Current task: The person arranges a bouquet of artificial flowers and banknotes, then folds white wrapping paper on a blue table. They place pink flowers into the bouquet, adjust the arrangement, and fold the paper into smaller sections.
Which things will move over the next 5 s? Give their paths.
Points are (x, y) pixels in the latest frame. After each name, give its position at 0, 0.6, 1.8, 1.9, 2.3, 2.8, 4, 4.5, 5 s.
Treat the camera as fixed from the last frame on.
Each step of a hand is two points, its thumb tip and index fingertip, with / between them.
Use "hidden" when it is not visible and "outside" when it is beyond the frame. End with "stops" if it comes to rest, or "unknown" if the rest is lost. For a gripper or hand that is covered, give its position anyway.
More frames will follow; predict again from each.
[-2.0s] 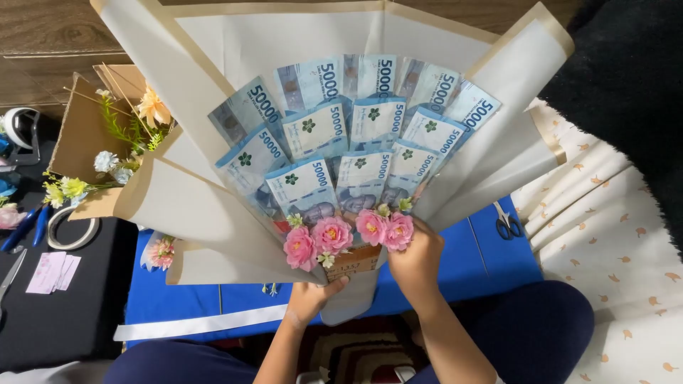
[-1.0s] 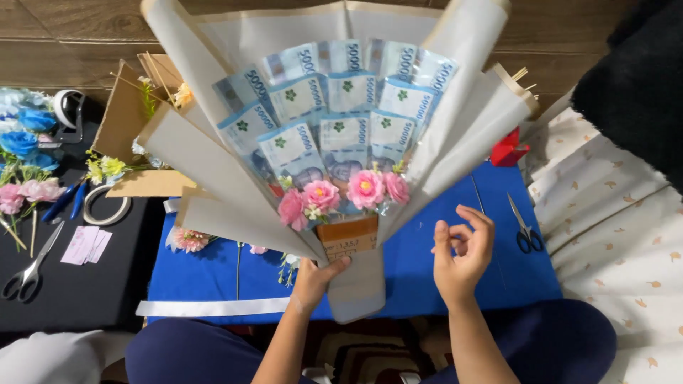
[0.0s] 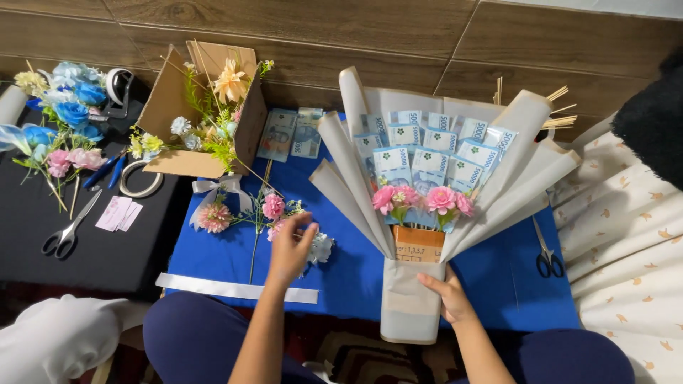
banknote bouquet in white wrap: (427, 192) (420, 201) (443, 189) (442, 187) (438, 183) (437, 180) (430, 180) (433, 184) (442, 183)
large pink carnation stem: (273, 207) (271, 200) (372, 228) (384, 230) (437, 221) (448, 208) (445, 202) (448, 200) (451, 203)
left hand: (316, 226)/(312, 214) (255, 211)/(257, 215) (369, 243)/(370, 233) (388, 248)/(386, 237) (426, 233)/(425, 235) (427, 226)/(428, 232) (431, 222)/(426, 225) (432, 221)/(428, 223) (437, 225)/(432, 227)
right hand: (421, 276)/(424, 254) (426, 272)/(423, 253) (425, 277)/(431, 254) (424, 280)/(428, 256) (420, 287)/(425, 256) (410, 292)/(426, 255) (412, 291)/(417, 259) stops

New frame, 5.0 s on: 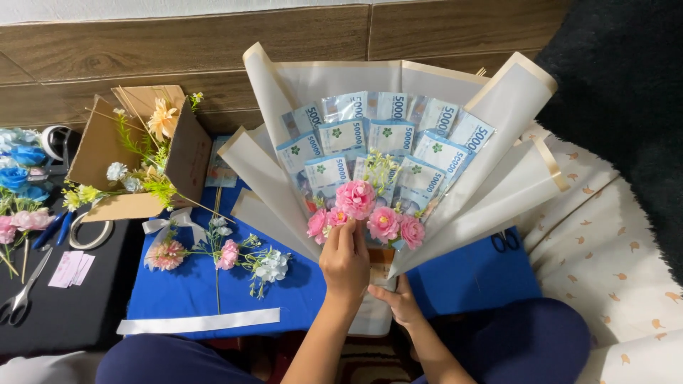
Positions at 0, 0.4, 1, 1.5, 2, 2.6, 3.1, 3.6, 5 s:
banknote bouquet in white wrap: (379, 179) (374, 179) (386, 174) (391, 171) (392, 168) (393, 169) (391, 166) (385, 170) (391, 172)
large pink carnation stem: (355, 199) (360, 195) (365, 202) (373, 214) (374, 219) (375, 220) (375, 219) (370, 223) (381, 215)
left hand: (359, 222)/(355, 225) (362, 219)/(358, 221) (367, 225)/(366, 229) (371, 236)/(371, 241) (373, 239)/(373, 250) (372, 234)/(372, 251) (375, 233)/(373, 239) (369, 239)/(365, 246) (340, 277)/(311, 269)
right hand: (369, 287)/(374, 260) (367, 293)/(373, 264) (373, 287)/(385, 255) (375, 287)/(388, 253) (378, 286)/(386, 258) (377, 285)/(388, 251) (379, 285)/(388, 254) (374, 286)/(380, 254) (382, 281)/(385, 252)

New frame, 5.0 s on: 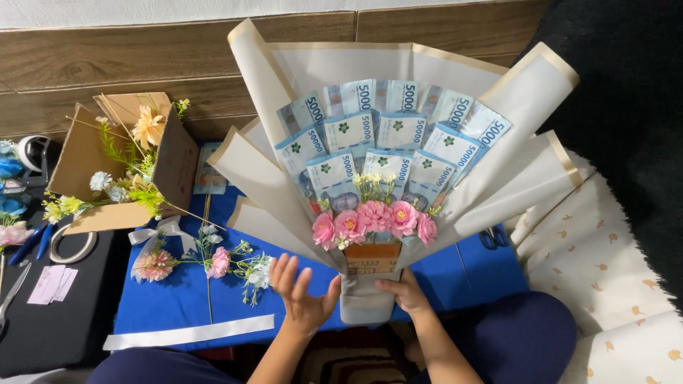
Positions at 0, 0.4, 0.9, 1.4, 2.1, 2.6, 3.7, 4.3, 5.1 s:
banknote bouquet in white wrap: (382, 173) (342, 195) (324, 194) (243, 179) (202, 168) (194, 173) (280, 150) (290, 55) (299, 61)
large pink carnation stem: (374, 215) (337, 212) (319, 206) (247, 190) (204, 187) (197, 187) (281, 176) (288, 87) (296, 85)
folded white wrapping paper: hidden hidden hidden (353, 162) (338, 164) (333, 166) (418, 228) (414, 209) (413, 209)
left hand: (337, 278)/(309, 270) (347, 292)/(333, 261) (327, 276)/(313, 253) (271, 260)/(257, 246) (245, 255)/(229, 239) (241, 256)/(225, 241) (316, 244)/(299, 226) (304, 147)/(304, 131) (305, 141)/(303, 126)
right hand: (377, 281)/(379, 252) (360, 288)/(358, 264) (360, 277)/(353, 254) (414, 246)/(413, 238) (365, 185)/(368, 172) (358, 173)/(371, 167) (433, 241)/(458, 230) (432, 233)/(442, 228) (431, 233)/(442, 230)

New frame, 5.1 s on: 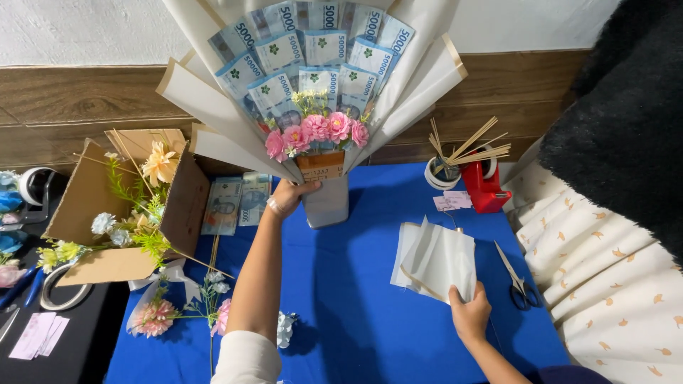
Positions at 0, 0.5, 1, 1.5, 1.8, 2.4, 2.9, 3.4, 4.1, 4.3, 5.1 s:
folded white wrapping paper: (435, 261) (436, 259) (437, 261) (396, 292) (386, 291) (430, 270) stops
pink and pale blue flower sprig: (280, 327) (280, 327) (280, 327) (280, 327) (280, 327) (280, 327) (254, 320) (243, 308) (258, 297) (220, 282) (116, 283)
left hand: (321, 185)/(319, 168) (320, 188)/(318, 171) (317, 225)/(282, 205) (356, 325)/(334, 307) (353, 333)/(339, 319) (212, 336)/(224, 304) (212, 317)/(218, 311) (193, 324)/(199, 324) (209, 324)/(222, 335) (181, 314)/(195, 326) (87, 333)/(111, 347)
right hand: (453, 288)/(465, 283) (453, 287)/(462, 282) (449, 285)/(465, 281) (408, 315)/(417, 305) (405, 319)/(407, 311) (444, 299)/(455, 295) stops

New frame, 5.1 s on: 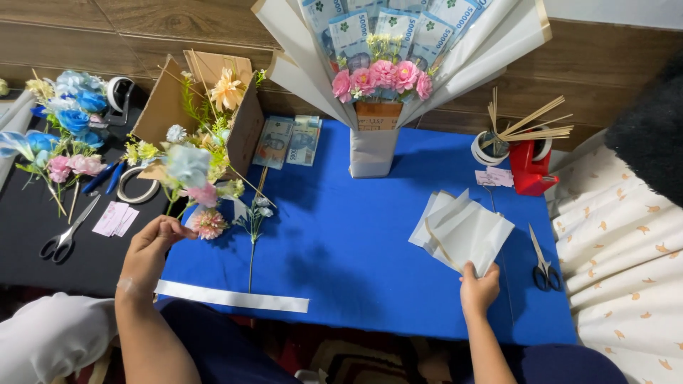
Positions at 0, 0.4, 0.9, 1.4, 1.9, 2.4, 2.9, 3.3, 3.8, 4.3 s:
pink and pale blue flower sprig: (192, 183) (156, 108) (201, 133) stops
peach-pink pompom flower: (208, 223) (208, 223) (208, 223) (208, 223) (208, 223) (216, 240) (246, 233) (255, 237) (252, 226) (233, 224)
small blue-gray flower sprig: (257, 219) (257, 219) (257, 219) (257, 219) (257, 219) (257, 219) (257, 219) (257, 213) (274, 209) (270, 200)
green fern stem: (197, 109) (197, 109) (197, 109) (201, 109) (178, 73) (201, 110) stops
left hand: (168, 218)/(183, 235) (150, 151)/(165, 161) (239, 199)/(242, 205) (256, 183)/(257, 188) (167, 117)/(155, 117) (238, 266)/(214, 275) (249, 259)/(243, 268) (247, 264)/(246, 263) (254, 254)/(247, 255) (246, 253)/(237, 263)

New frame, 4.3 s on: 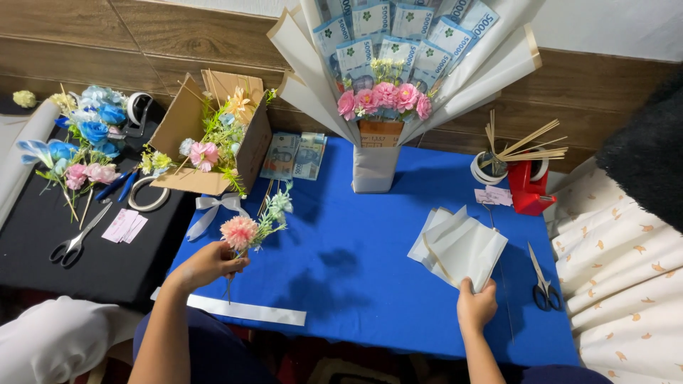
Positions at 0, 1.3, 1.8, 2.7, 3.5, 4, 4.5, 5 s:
folded white wrapping paper: (458, 247) (411, 255) (397, 278) (394, 257) (366, 239) (342, 228) stops
peach-pink pompom flower: (239, 233) (193, 125) stops
small blue-gray flower sprig: (275, 210) (214, 117) stops
clear card holder stick: (502, 274) (502, 274) (502, 274) (502, 274) (499, 256) (455, 276) (445, 297) (505, 259)
small pink card: (498, 195) (498, 195) (498, 195) (498, 195) (498, 195) (451, 209) (362, 197) (423, 280)
left hand: (249, 261)/(241, 271) (360, 281)/(365, 289) (345, 260)/(386, 274) (372, 277)/(354, 250) (336, 255)/(319, 238) (366, 266)/(366, 254) (361, 199)/(367, 201) (418, 284)/(418, 279)
right hand: (469, 280)/(480, 279) (420, 282)/(427, 272) (423, 301)/(409, 280) (419, 281)/(426, 263) (496, 282)/(507, 288) (448, 297)/(443, 294) (439, 324)/(436, 323) (434, 284)/(437, 275)

